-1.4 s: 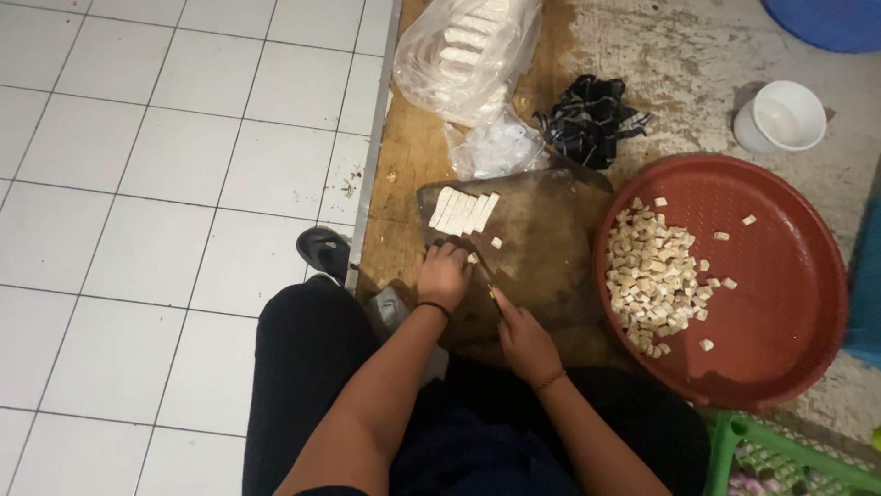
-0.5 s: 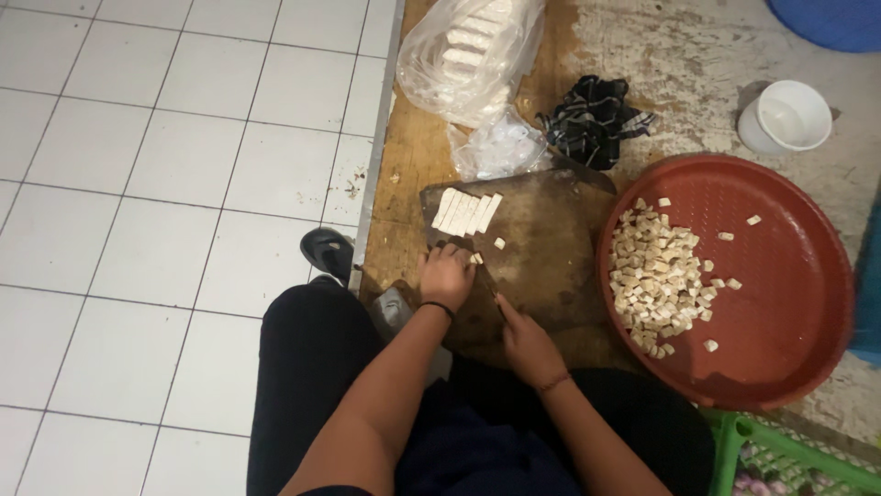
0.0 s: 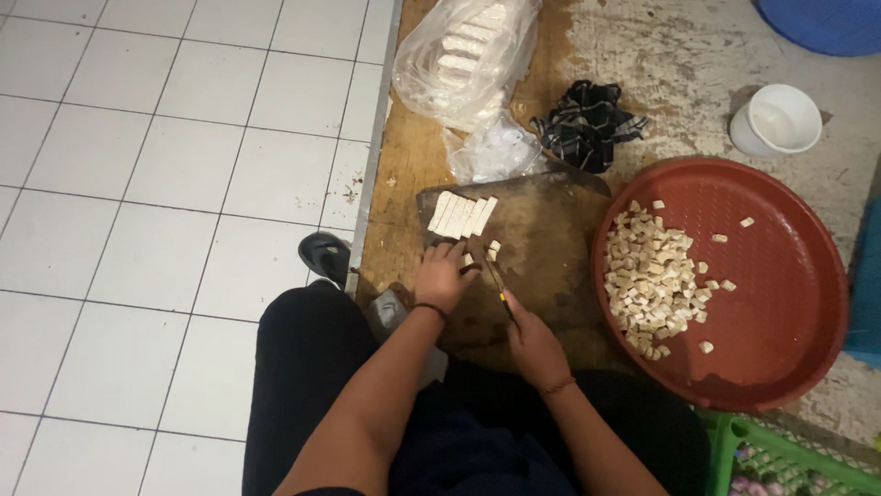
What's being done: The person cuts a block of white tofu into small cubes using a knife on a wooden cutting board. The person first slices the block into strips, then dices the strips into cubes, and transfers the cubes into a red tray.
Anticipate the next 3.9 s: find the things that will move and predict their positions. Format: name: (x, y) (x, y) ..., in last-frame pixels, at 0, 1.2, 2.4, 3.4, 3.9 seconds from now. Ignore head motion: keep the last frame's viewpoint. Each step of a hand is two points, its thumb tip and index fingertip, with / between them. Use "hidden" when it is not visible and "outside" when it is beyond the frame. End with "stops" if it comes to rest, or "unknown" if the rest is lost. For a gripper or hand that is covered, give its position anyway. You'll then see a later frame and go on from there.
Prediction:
right hand: (510, 326)/(506, 290) (498, 320)/(490, 289) (498, 322)/(489, 288) (502, 323)/(494, 288) (496, 322)/(487, 288)

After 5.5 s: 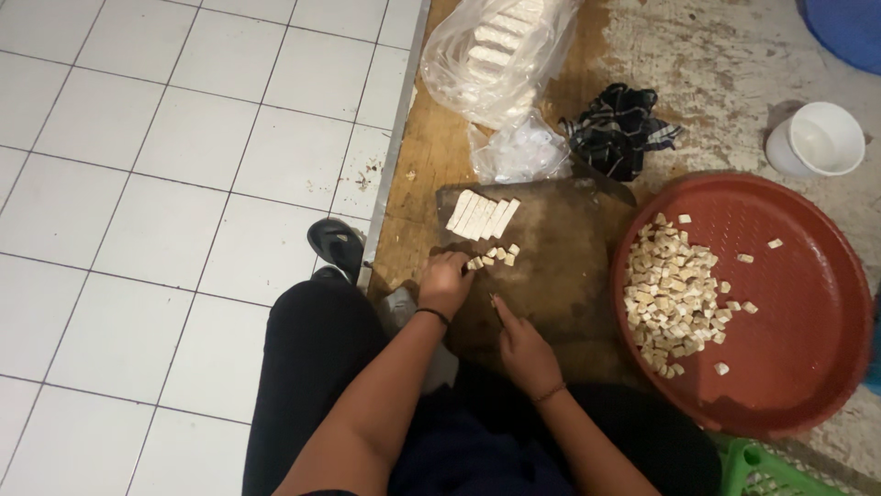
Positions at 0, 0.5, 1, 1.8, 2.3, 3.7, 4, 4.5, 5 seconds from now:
yellow and black utility knife: (491, 299) (498, 310) (551, 277) (539, 270) (518, 270) (567, 260) (556, 263) (561, 284) (583, 264)
handful of tofu cubes: (482, 260) (482, 260) (487, 268) (474, 260) (652, 276) hidden hidden hidden hidden
handful of tofu cubes: (508, 255) (508, 255) (508, 255) (508, 255) (508, 255) (512, 267) (538, 258) (624, 233) hidden
left hand: (471, 273)/(467, 262) (472, 272)/(467, 263) (490, 288)/(491, 252) (480, 266)/(482, 253) (670, 289)/(677, 276) (510, 270)/(509, 262) (540, 262)/(536, 254) (619, 235)/(620, 227) (555, 254)/(550, 243)
right hand: (504, 334)/(496, 298) (512, 342)/(503, 307) (552, 308)/(557, 273) (535, 297)/(546, 263) (510, 301)/(522, 269) (555, 285)/(573, 253) (546, 288)/(561, 259) (567, 280)/(577, 257) (575, 279)/(592, 257)

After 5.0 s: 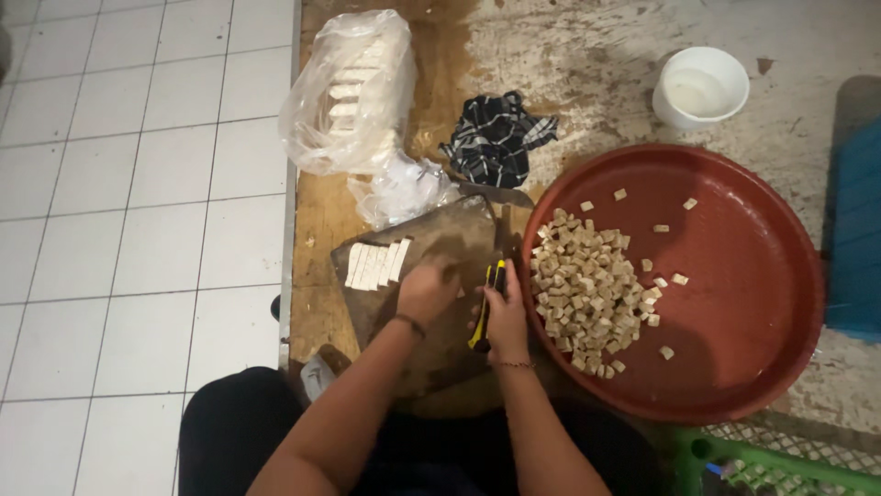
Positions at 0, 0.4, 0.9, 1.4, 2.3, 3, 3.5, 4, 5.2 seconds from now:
yellow and black utility knife: (496, 273) (492, 277) (490, 282) (491, 279) (494, 276) (493, 282) (440, 325) (436, 344) (416, 336)
white tofu strip: (399, 259) (399, 259) (399, 259) (414, 271) (438, 291) (386, 312) (381, 322) (370, 324) (385, 311)
left hand: (460, 273)/(454, 262) (459, 291)/(458, 281) (482, 259)/(482, 253) (408, 237)/(393, 223) (450, 298)/(442, 281) (390, 330)/(388, 302) (383, 328)/(387, 315) (374, 330)/(375, 313) (399, 312)/(392, 303)
right hand: (488, 291)/(507, 262) (483, 293)/(502, 265) (484, 292)/(500, 263) (484, 293)/(500, 264) (486, 289)/(502, 262) (481, 300)/(503, 265) (450, 364)/(449, 322) (448, 374)/(441, 337) (432, 368)/(418, 332)

